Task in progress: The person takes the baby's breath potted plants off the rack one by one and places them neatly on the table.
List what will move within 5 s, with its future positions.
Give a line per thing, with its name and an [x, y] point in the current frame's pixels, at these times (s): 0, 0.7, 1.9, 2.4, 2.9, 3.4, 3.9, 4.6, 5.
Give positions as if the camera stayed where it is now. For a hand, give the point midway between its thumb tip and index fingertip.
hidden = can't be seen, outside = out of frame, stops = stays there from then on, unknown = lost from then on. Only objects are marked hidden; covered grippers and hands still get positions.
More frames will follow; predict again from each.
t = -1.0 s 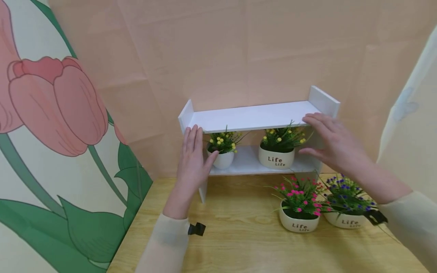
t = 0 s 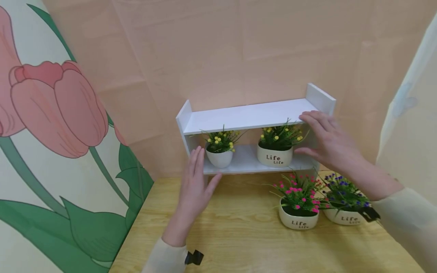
small round white pot of yellow flowers: [220, 149] [220, 149] [220, 149] [220, 149] [220, 149] [221, 151] [220, 155] [221, 164] [223, 171]
left hand: [220, 162] [219, 156] [223, 147] [223, 146] [225, 146] [225, 148] [226, 155] [226, 165] [230, 173]

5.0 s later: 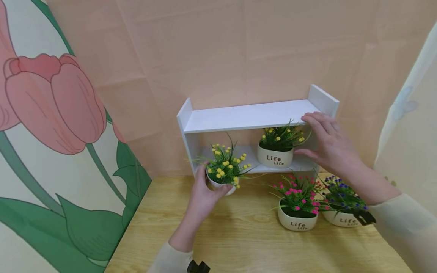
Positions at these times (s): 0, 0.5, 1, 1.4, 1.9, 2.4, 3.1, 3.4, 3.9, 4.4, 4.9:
small round white pot of yellow flowers: [224, 171] [230, 180] [238, 188] [245, 195] [249, 201] [252, 205] stops
left hand: [230, 173] [236, 181] [245, 189] [251, 197] [253, 202] [258, 205] [258, 206] [258, 206] [258, 206] [258, 207] [254, 205]

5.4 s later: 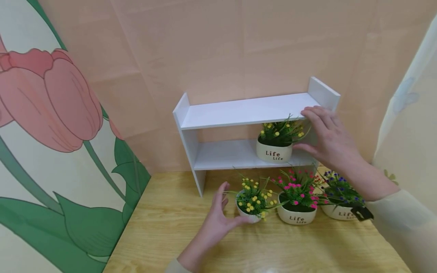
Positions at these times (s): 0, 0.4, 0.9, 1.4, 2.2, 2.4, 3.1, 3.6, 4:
left hand: [245, 199] [239, 191] [243, 170] [252, 152] [263, 138] [266, 137] [275, 140] [279, 141] [280, 144]

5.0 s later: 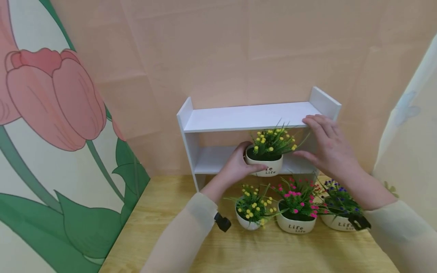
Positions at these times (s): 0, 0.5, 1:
oval 'Life' pot of yellow flowers: [266, 153] [257, 156] [246, 157]
left hand: [269, 155] [260, 160] [248, 161]

